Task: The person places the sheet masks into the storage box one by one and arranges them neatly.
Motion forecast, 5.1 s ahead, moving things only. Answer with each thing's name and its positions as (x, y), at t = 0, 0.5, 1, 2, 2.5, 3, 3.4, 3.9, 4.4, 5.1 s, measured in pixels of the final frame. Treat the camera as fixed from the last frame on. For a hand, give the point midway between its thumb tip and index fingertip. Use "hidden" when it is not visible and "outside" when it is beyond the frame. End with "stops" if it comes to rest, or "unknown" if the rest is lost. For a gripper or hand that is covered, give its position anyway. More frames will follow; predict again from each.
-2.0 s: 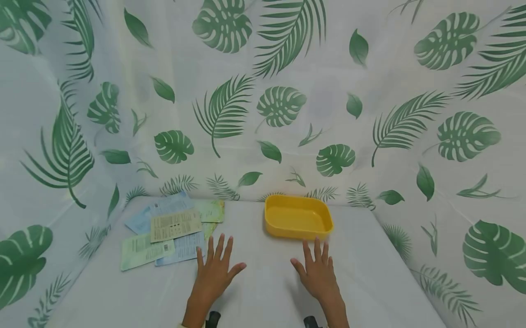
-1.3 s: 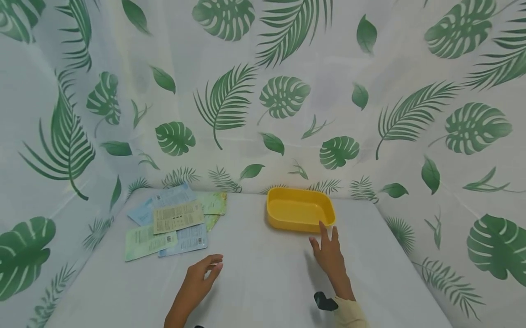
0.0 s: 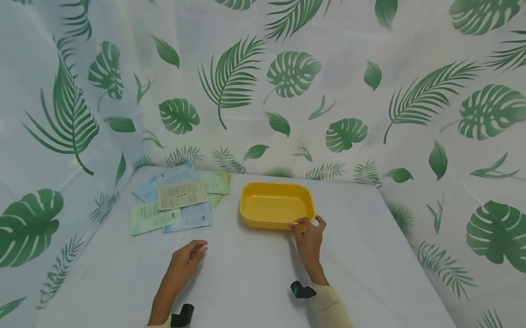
pale green sheet mask packet: (156, 217) (156, 217) (156, 217) (150, 221) (145, 224) (155, 216) (216, 203) (254, 207) (265, 206) (283, 214)
left hand: (216, 244) (194, 234) (150, 223) (137, 232) (132, 233) (144, 220) (202, 205) (252, 202) (268, 211) (285, 221)
right hand: (302, 223) (308, 220) (313, 218) stops

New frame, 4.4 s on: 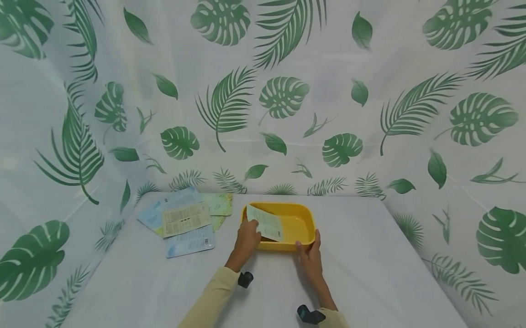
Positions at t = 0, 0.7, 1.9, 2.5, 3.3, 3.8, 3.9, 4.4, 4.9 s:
pale green sheet mask packet: (265, 223) (283, 230) (280, 225) stops
left hand: (268, 227) (286, 238) (258, 227) (184, 245) (180, 244) (178, 243) (178, 243) (183, 248) (182, 250)

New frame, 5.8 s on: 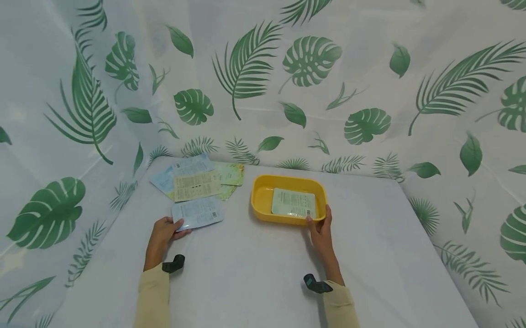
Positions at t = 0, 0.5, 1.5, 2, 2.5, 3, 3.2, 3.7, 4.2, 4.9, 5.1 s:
light blue sheet mask packet: (197, 213) (208, 211) (283, 198) (289, 203) (294, 205) stops
left hand: (191, 221) (201, 215) (278, 195) (283, 205) (288, 208) (287, 210) (287, 211) (286, 210) (286, 208) (271, 193) (257, 193)

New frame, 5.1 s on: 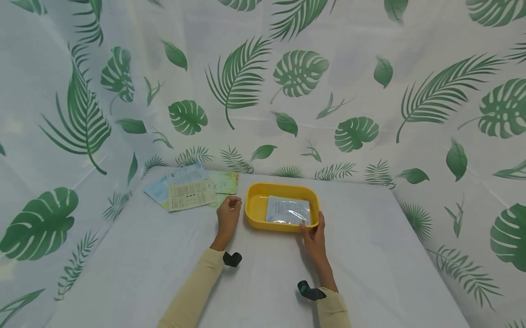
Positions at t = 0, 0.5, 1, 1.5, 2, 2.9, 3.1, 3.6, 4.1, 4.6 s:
pale green sheet mask packet: (219, 182) (219, 182) (219, 182) (217, 178) (211, 176) (220, 201) (220, 197) (238, 192) (277, 205) (283, 211)
left hand: (251, 200) (248, 200) (247, 199) (241, 187) (222, 175) (213, 193) (212, 190) (228, 189) (269, 199) (278, 211)

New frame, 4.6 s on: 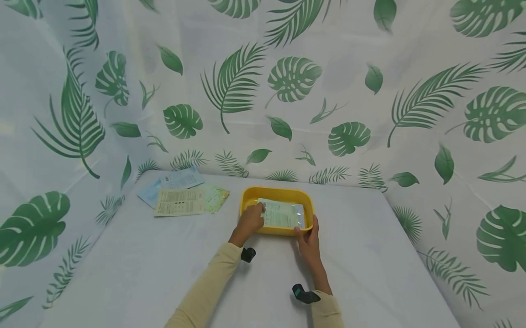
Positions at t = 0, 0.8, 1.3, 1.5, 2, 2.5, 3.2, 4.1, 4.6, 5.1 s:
pale green sheet mask packet: (210, 197) (210, 197) (210, 197) (210, 197) (210, 197) (211, 196) (208, 194) (198, 191) (206, 199) (207, 207)
left hand: (272, 214) (278, 219) (277, 215) (267, 201) (241, 208) (238, 208) (233, 209) (216, 189) (200, 195) (200, 210)

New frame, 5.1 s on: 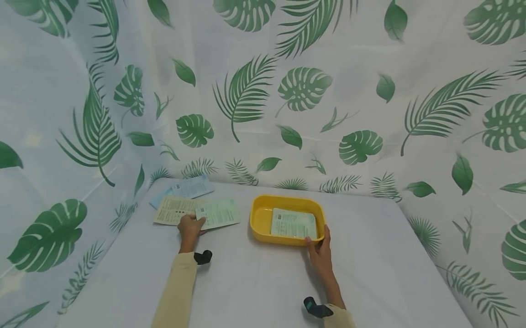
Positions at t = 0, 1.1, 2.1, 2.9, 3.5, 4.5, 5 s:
pale green sheet mask packet: (217, 214) (247, 204) (291, 221) stops
left hand: (210, 218) (238, 206) (278, 221) (279, 223) (282, 219) (285, 220) (287, 223)

